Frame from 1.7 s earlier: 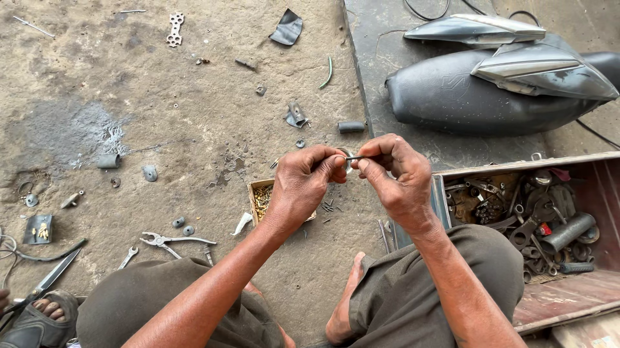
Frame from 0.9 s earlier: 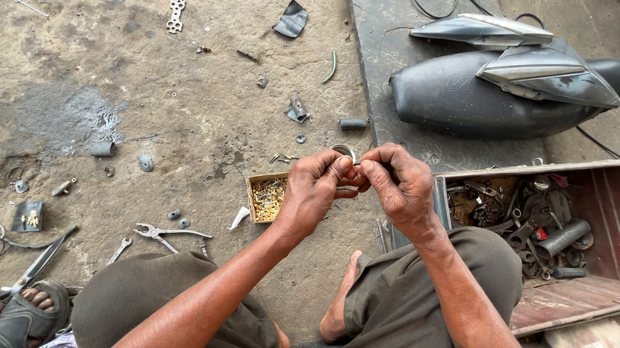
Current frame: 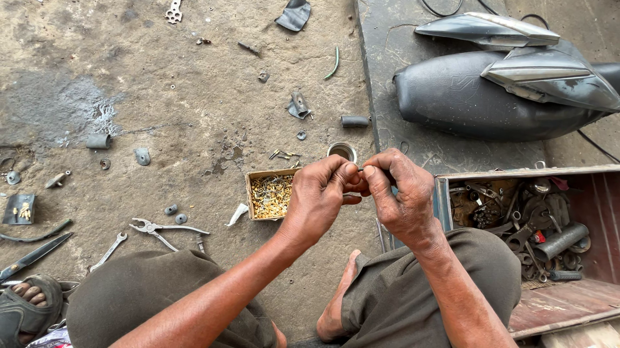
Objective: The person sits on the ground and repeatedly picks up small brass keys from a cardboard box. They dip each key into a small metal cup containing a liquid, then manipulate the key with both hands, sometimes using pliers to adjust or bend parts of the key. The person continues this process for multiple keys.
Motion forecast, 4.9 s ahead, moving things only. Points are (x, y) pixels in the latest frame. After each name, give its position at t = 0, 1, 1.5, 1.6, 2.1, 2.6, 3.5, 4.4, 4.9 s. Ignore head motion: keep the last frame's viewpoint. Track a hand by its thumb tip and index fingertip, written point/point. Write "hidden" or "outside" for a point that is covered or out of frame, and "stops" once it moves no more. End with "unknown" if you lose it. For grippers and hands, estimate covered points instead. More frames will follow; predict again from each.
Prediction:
small brass valve pin: (357, 169) (357, 164) (362, 157) (362, 159) (354, 181) (352, 195) (351, 164) (348, 167) hidden
short black rubber sleeve: (361, 169) (364, 162) (366, 158) (367, 159) (360, 182) (358, 176) (356, 165) hidden hidden
left hand: (351, 165)/(357, 179) (354, 160)/(359, 172) (351, 167)/(356, 154) (346, 171)/(358, 153) (349, 178)/(347, 189) (348, 193)/(351, 203) (345, 154)/(344, 173) (337, 161)/(342, 169) (329, 160)/(329, 168)
right hand: (369, 167)/(369, 169) (363, 169)/(361, 168) (377, 158)/(372, 163) (376, 157)/(371, 164) (365, 184)/(366, 179) (357, 195)/(357, 194) (365, 167)/(360, 170) (357, 165)/(358, 164) (344, 162)/(344, 166)

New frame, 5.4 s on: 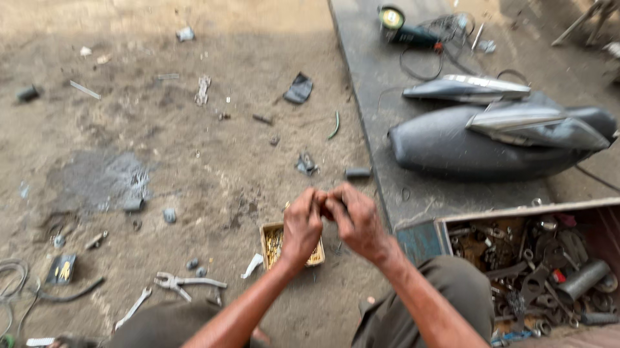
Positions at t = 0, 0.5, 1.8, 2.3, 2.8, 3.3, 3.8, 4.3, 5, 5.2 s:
left hand: (320, 194)/(321, 201) (268, 216)/(275, 217) (272, 225)/(270, 229) (305, 259)/(304, 256) (307, 256)/(304, 257) (296, 252)/(300, 244) (278, 251)/(274, 253) (263, 250)/(263, 246) (303, 236)/(304, 232) (300, 237)/(302, 236)
right hand: (330, 201)/(331, 201) (367, 179)/(365, 187) (377, 198)/(379, 197) (379, 199)/(381, 199) (356, 254)/(362, 258) (346, 258)/(349, 255) (319, 255)/(314, 248) (324, 230)/(324, 227) (347, 217)/(346, 216) (347, 219)/(347, 218)

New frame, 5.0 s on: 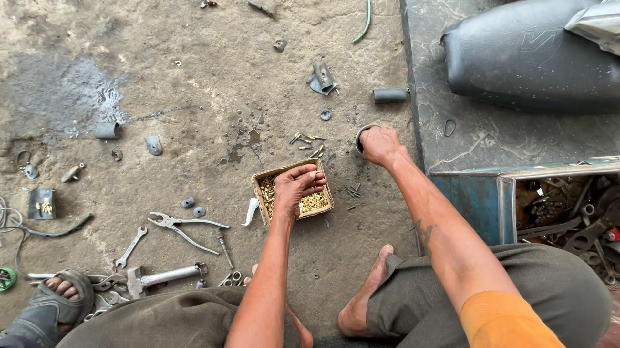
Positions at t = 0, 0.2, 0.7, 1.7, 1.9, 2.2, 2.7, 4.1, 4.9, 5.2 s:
small brass valve pin: (319, 174) (315, 175) (304, 182) (317, 136) (330, 93) (394, 111) (453, 93) (456, 64) (418, 60) (411, 61)
short black rubber sleeve: hidden hidden hidden (374, 135) (391, 112) hidden hidden (466, 66) (423, 63) (415, 63)
left hand: (315, 169)/(317, 164) (312, 169)/(315, 168) (305, 176)/(307, 176) (313, 140)/(314, 133) (330, 98)/(333, 100) (383, 108)/(388, 107) (443, 91)/(446, 93) (434, 71)/(446, 55) (407, 61)/(420, 59) (399, 61)/(418, 63)
right hand: (370, 147)/(368, 145) (369, 149)/(370, 147) (368, 150)/(367, 146) (384, 129)/(377, 127) (407, 107)/(398, 103) (444, 87)/(434, 86) (500, 83)/(488, 69) (489, 72)/(474, 68) (439, 66)/(430, 65) (429, 67)/(421, 67)

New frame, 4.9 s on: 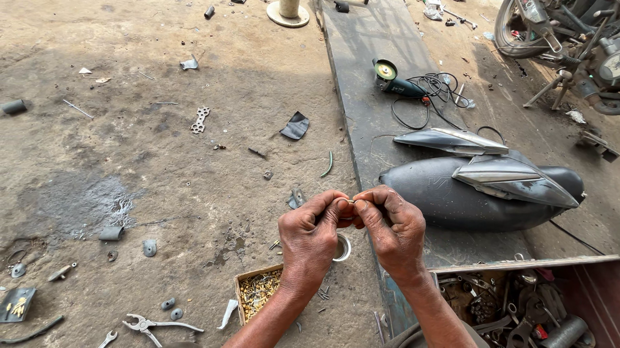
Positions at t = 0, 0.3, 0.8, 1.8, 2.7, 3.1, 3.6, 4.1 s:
small brass valve pin: (350, 201) (347, 201) (340, 200) (334, 210) (327, 229) (325, 213) (323, 215) (320, 200)
short black rubber sleeve: (354, 202) (350, 202) (344, 200) (338, 212) (331, 214) (328, 215) (327, 215) (325, 201)
left hand: (345, 201)/(351, 200) (341, 201)/(350, 203) (331, 199)/(339, 197) (330, 214)/(329, 210) (318, 231)/(317, 233) (316, 211)/(322, 217) (318, 217)/(322, 217) (311, 197)/(318, 203)
right hand: (362, 204)/(357, 203) (357, 205)/(353, 204) (351, 204)/(345, 199) (346, 213)/(342, 211) (334, 230)/(333, 232) (331, 221)/(333, 212) (333, 215)/(330, 215) (334, 201)/(330, 200)

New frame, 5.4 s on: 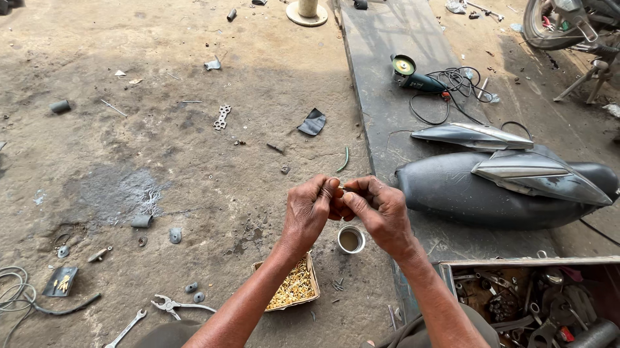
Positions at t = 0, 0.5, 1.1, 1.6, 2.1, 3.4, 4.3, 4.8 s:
small brass valve pin: (341, 188) (345, 193) (344, 197) (339, 187) (334, 175) (354, 201) (352, 223) (342, 234)
short black rubber sleeve: (345, 190) (348, 193) hidden hidden (338, 166) (358, 203) hidden hidden
left hand: (334, 179)/(340, 194) (339, 192)/(342, 194) (336, 197)/(341, 204) (329, 203)/(333, 211) (330, 177)/(337, 173) (352, 206)/(350, 200) (349, 226)/(351, 220) (341, 238)/(341, 232)
right hand: (351, 194)/(347, 191) (355, 191)/(350, 197) (349, 198)/(349, 199) (340, 205)/(338, 205) (338, 184)/(335, 181) (363, 205)/(361, 199) (359, 231)/(363, 220) (349, 243)/(349, 229)

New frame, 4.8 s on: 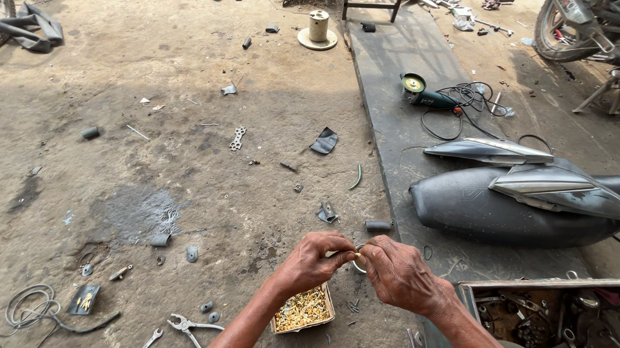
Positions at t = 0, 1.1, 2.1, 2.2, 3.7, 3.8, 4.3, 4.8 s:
small brass valve pin: (356, 254) (344, 239) (348, 240) (348, 241) (351, 241) (351, 236) (357, 224) (358, 221)
left hand: (356, 258)/(356, 253) (329, 244)/(342, 231) (342, 243)/(342, 239) (343, 246)/(344, 241) (348, 247)/(345, 247) (347, 241)/(347, 236) (354, 228)/(353, 222) (356, 223)/(356, 218)
right hand: (364, 264)/(363, 250) (351, 238)/(351, 249) (359, 240)/(358, 245) (360, 240)/(358, 245) (356, 241)/(355, 249) (358, 234)/(358, 244) (364, 217)/(365, 232) (366, 221)/(363, 223)

